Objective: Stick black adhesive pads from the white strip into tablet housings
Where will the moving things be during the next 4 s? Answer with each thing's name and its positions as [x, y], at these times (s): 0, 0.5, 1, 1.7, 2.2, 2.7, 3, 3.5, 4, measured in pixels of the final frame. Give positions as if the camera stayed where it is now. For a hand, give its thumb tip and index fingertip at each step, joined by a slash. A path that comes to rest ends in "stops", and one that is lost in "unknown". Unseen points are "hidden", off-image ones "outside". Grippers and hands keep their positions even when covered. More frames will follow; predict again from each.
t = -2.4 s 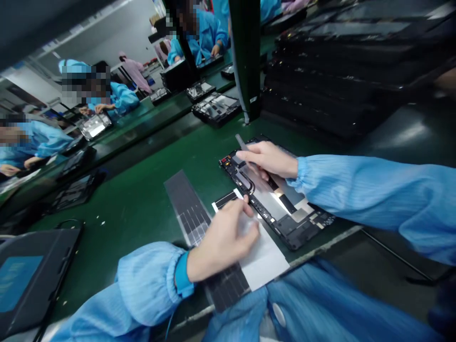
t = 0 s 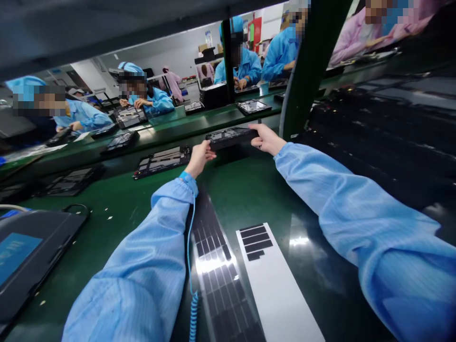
black tablet housing: [232, 137] [312, 207] [309, 219] stops
black tweezers: [360, 184] [400, 195] [340, 210] [273, 226] [295, 214] [315, 205] [314, 208] [280, 248] [241, 293]
small black adhesive pad: hidden hidden [252, 244] [252, 244] [272, 240] [282, 225] [281, 223] hidden hidden
left hand: [211, 142]/[211, 152] [256, 267]/[266, 237] [247, 244]/[264, 236] [247, 244]/[263, 236] [248, 242]/[261, 234] [265, 238]/[265, 235] [266, 241]/[268, 242] [270, 243]/[284, 247] [219, 297]/[222, 268]
right hand: [249, 127]/[258, 132] [367, 203]/[401, 217] unknown

